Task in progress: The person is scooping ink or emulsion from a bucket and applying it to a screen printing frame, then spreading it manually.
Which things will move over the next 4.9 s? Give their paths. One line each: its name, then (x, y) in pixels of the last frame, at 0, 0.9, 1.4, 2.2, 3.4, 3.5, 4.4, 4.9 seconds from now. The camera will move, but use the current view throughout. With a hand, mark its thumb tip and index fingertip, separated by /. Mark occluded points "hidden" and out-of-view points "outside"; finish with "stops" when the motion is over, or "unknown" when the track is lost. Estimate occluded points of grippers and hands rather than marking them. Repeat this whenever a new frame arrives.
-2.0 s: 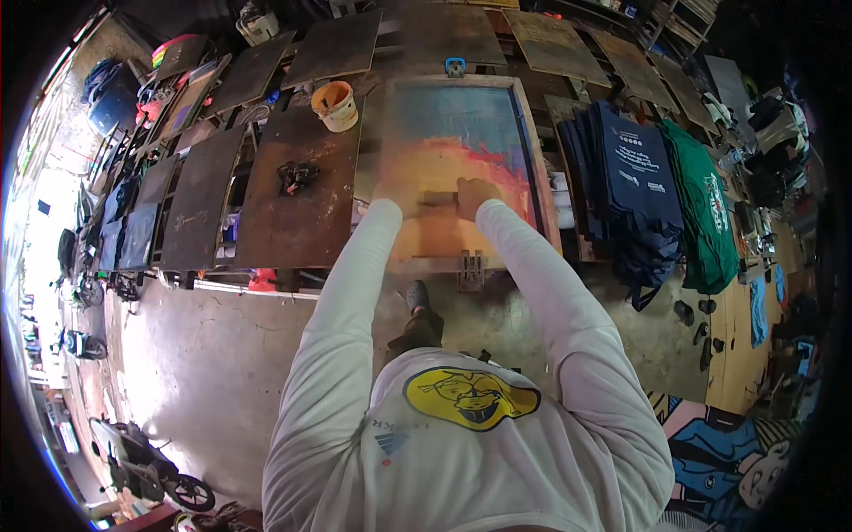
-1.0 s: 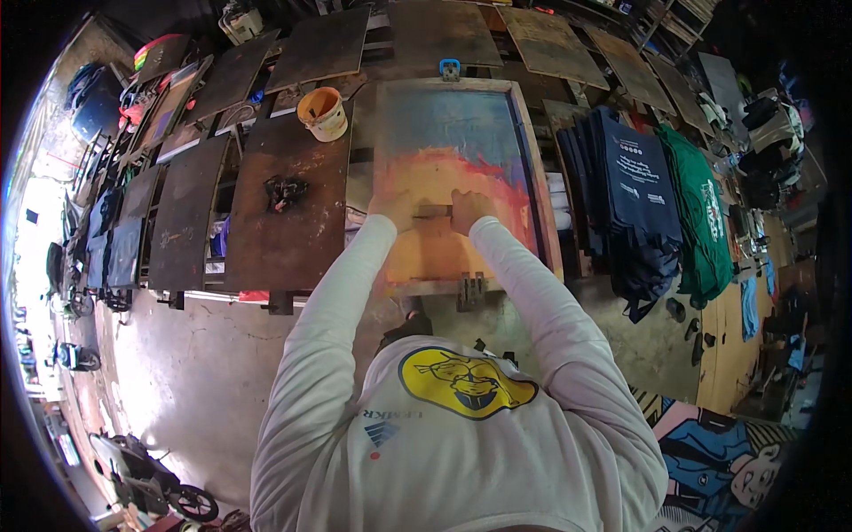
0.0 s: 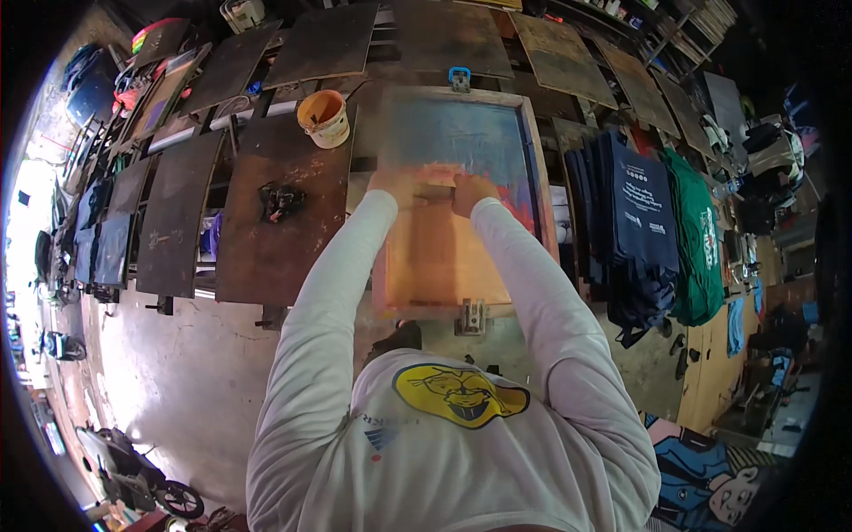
wooden squeegee: (434, 192) (438, 274) (431, 218) (445, 263) (438, 247) (437, 233) (430, 277) (436, 264)
left hand: (425, 203)/(413, 183) (411, 277)/(406, 260) (417, 220)/(409, 190) (429, 283)/(414, 270) (429, 267)/(409, 247) (430, 255)/(410, 236) (412, 287)/(401, 267) (422, 283)/(404, 263)
right hand: (459, 196)/(462, 188) (464, 278)/(469, 264) (456, 226)/(460, 216) (470, 261)/(467, 248) (463, 265)/(464, 252) (463, 257)/(465, 242) (456, 286)/(459, 269) (455, 274)/(462, 261)

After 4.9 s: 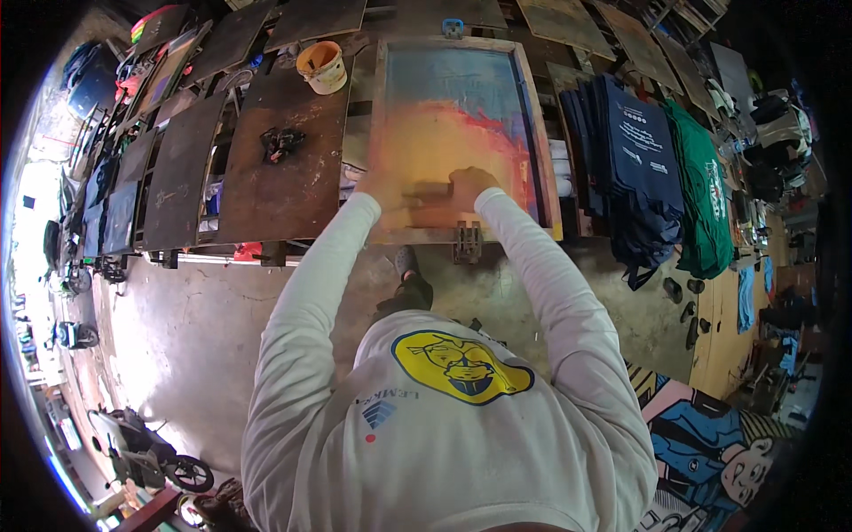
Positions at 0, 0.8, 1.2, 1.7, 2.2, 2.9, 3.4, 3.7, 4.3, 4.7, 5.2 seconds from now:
wooden squeegee: (430, 190) (431, 149) (429, 197) (429, 205) (427, 133) (428, 171) (428, 179) (425, 189) (428, 204) (430, 207) (432, 210)
left hand: (416, 207)/(399, 190) (418, 154)/(404, 135) (412, 203)/(399, 184) (409, 211)/(396, 194) (421, 141)/(413, 111) (417, 181)/(397, 167) (419, 185)/(403, 170) (403, 197)/(399, 179) (406, 211)/(415, 186) (407, 216)/(412, 203) (408, 215)/(408, 208)
right hand: (450, 199)/(457, 188) (456, 152)/(461, 146) (456, 202)/(462, 191) (457, 209)/(461, 197) (451, 134)/(457, 133) (456, 175)/(459, 169) (461, 186)/(462, 173) (449, 194)/(441, 177) (440, 214)/(442, 200) (430, 222)/(441, 203) (453, 219)/(445, 208)

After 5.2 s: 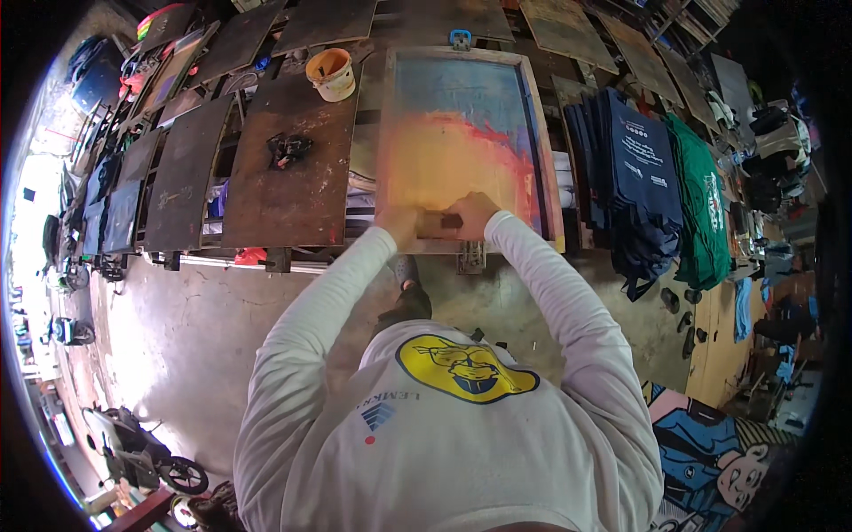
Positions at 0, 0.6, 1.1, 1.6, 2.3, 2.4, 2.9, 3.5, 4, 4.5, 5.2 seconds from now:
wooden squeegee: (438, 221) (433, 180) (432, 161) (426, 207) (430, 177) (428, 180) (435, 211) (428, 209) (437, 179) (445, 149) (438, 198)
left hand: (414, 225)/(414, 218) (423, 193)/(423, 171) (424, 177)/(425, 155) (408, 213)/(416, 193) (416, 180)/(421, 169) (414, 181)/(415, 176) (422, 217)/(426, 205) (412, 215)/(418, 196) (418, 189)/(425, 177) (430, 153)/(431, 142) (425, 199)/(428, 190)
right hand: (458, 231)/(451, 219) (450, 194)/(447, 171) (444, 175)/(446, 157) (440, 214)/(444, 209) (447, 186)/(442, 177) (446, 188)/(443, 180) (455, 223)/(451, 211) (447, 218)/(444, 205) (452, 194)/(447, 176) (461, 161)/(461, 151) (455, 206)/(457, 196)

